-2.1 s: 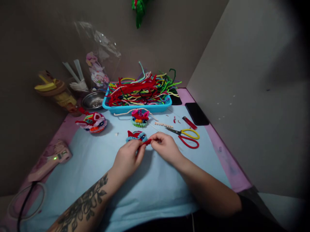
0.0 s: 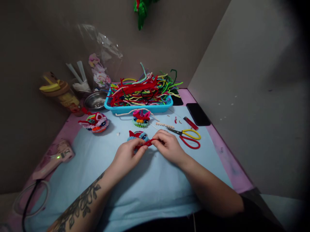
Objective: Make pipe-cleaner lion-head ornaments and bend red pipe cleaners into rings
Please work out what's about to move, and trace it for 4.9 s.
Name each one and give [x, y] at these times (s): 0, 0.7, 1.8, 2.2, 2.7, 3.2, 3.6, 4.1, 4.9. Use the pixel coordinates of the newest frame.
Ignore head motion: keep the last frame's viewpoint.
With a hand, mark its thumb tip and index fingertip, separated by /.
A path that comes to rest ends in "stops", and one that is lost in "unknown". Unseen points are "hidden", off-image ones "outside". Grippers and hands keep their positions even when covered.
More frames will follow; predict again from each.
red pipe-cleaner ear piece: [149, 143] [148, 137] [146, 146] [146, 149] [144, 144] [148, 141] stops
left hand: [145, 147]/[146, 147] [144, 142]/[144, 147] [144, 148]/[145, 145] [143, 150]/[147, 151] [140, 142]/[140, 146] [147, 143]/[144, 144] [148, 147]/[145, 139] [150, 144]/[147, 144] [146, 143]/[142, 142]
right hand: [153, 140]/[153, 145] [146, 142]/[151, 146] [151, 146]/[149, 149] [150, 150]/[150, 151] [149, 146]/[147, 147] [153, 138]/[154, 143] [155, 137]/[157, 141] [154, 136]/[156, 141] [155, 141]/[156, 146]

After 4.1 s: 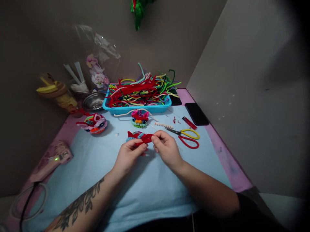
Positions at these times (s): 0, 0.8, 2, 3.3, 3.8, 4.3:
red pipe-cleaner ear piece: [147, 139] [146, 140] [143, 143] [144, 147] [147, 146] [144, 141]
left hand: [148, 145]/[146, 144] [144, 144]/[141, 143] [141, 142]/[136, 140] [142, 145]/[137, 146] [146, 149]/[147, 144] [142, 141]/[140, 139]
right hand: [152, 136]/[154, 141] [153, 141]/[154, 146] [147, 144]/[145, 142] [148, 145]/[144, 145] [151, 145]/[147, 148] [148, 142]/[148, 143]

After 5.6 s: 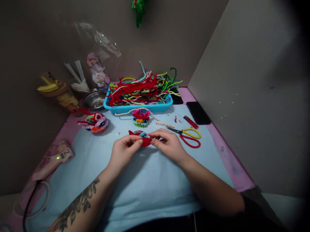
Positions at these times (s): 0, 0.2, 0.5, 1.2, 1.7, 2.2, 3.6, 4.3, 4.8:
left hand: [143, 141]/[142, 141] [144, 141]/[144, 138] [151, 146]/[148, 141] [143, 140]/[144, 141] [143, 142]/[145, 146] [145, 146]/[147, 147] [145, 146]/[143, 146] [142, 141]/[135, 147] [145, 144]/[146, 141]
right hand: [151, 141]/[148, 138] [150, 138]/[151, 142] [153, 134]/[153, 138] [148, 140]/[150, 145] [149, 141]/[147, 136] [151, 142]/[145, 142] [150, 140]/[152, 142] [150, 143]/[152, 146] [148, 144]/[149, 146]

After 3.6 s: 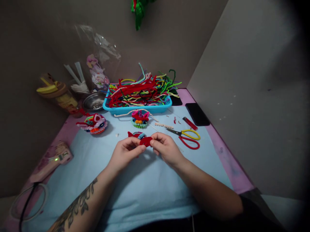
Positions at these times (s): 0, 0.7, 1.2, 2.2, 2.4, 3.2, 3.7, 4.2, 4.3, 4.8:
left hand: [145, 147]/[142, 148] [142, 143]/[134, 148] [144, 146]/[145, 143] [142, 146]/[144, 137] [141, 146]/[145, 139] [142, 144]/[143, 140] [140, 141]/[142, 141] [141, 140]/[141, 145] [141, 140]/[140, 145] [144, 142]/[143, 145]
right hand: [150, 141]/[151, 144] [149, 145]/[151, 148] [148, 146]/[148, 147] [150, 142]/[155, 144] [149, 143]/[155, 146] [150, 142]/[155, 145] [145, 147]/[150, 150] [141, 151]/[147, 154] [141, 151]/[147, 154] [143, 147]/[150, 152]

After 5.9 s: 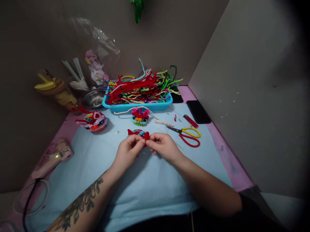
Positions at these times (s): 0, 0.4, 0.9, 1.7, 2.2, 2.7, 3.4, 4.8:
red pipe-cleaner ear piece: [146, 137] [149, 135] [148, 136] [148, 137] [149, 141] stops
right hand: [145, 141]/[151, 146] [149, 137]/[153, 143] [148, 139]/[153, 144] [147, 141]/[153, 146] [152, 137]/[151, 137] [153, 138]/[152, 142] [151, 139]/[151, 143] [150, 136]/[151, 141]

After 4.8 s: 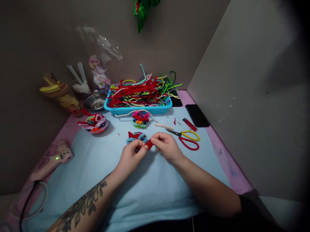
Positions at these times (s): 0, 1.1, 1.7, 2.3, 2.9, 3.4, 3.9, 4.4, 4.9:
right hand: [151, 139]/[152, 143] [149, 139]/[150, 142] [149, 142]/[149, 144] [149, 142]/[152, 145] [150, 140]/[150, 140] [150, 139]/[152, 146] [155, 134]/[150, 135] [150, 138]/[150, 143] [147, 141]/[149, 145]

